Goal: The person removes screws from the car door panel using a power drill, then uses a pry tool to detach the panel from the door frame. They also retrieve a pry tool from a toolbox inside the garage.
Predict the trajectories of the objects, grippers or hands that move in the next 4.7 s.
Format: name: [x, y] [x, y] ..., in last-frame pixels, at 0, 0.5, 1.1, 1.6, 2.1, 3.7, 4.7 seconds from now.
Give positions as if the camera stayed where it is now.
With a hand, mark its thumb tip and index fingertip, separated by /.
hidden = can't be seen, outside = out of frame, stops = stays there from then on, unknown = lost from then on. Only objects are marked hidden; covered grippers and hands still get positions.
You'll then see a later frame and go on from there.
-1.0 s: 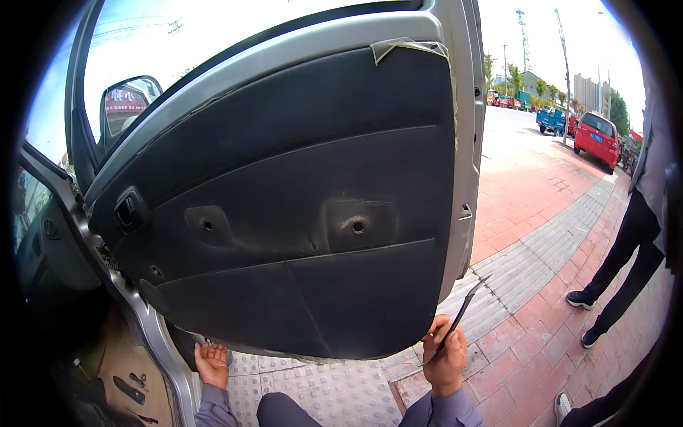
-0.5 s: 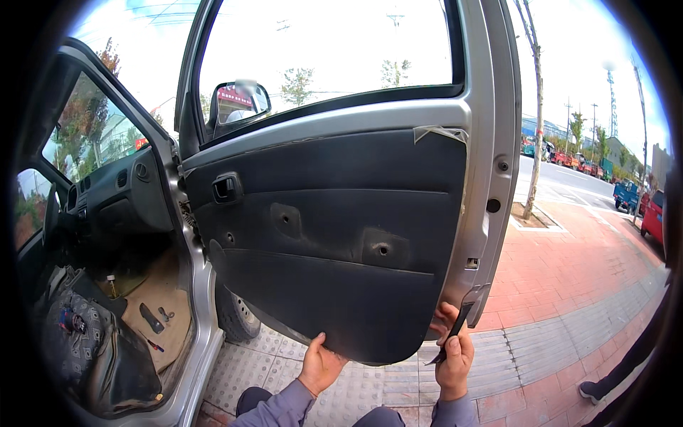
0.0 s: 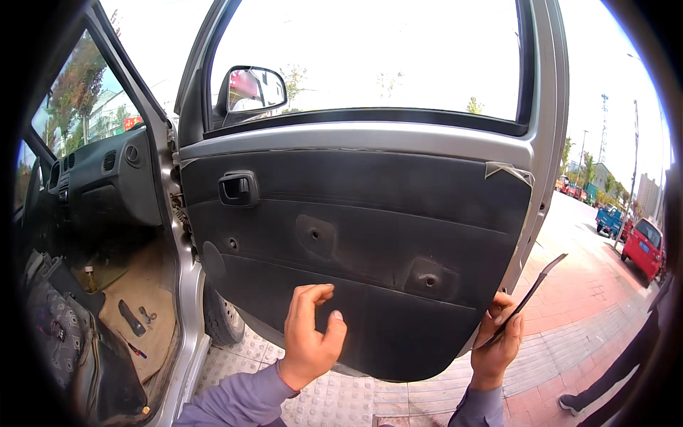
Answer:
black car door trim panel: [357, 256] [325, 241] [311, 203] [312, 236] [311, 191] [276, 224] [267, 193]
black pry tool: [521, 304] [527, 322] [462, 122] [455, 164] [489, 165] [307, 166] [388, 189]
left hand: [334, 313]/[330, 288] [516, 218]/[511, 188] [517, 225]/[513, 218] [524, 253]/[521, 247] [519, 239]/[519, 224] [410, 228]/[408, 215] [372, 204]/[392, 185]
right hand: [521, 315]/[501, 323] [531, 339]/[502, 342] [529, 131]/[499, 114] [501, 167]/[481, 157] [529, 168]/[530, 154] [319, 173]/[322, 165] [423, 182]/[434, 182]

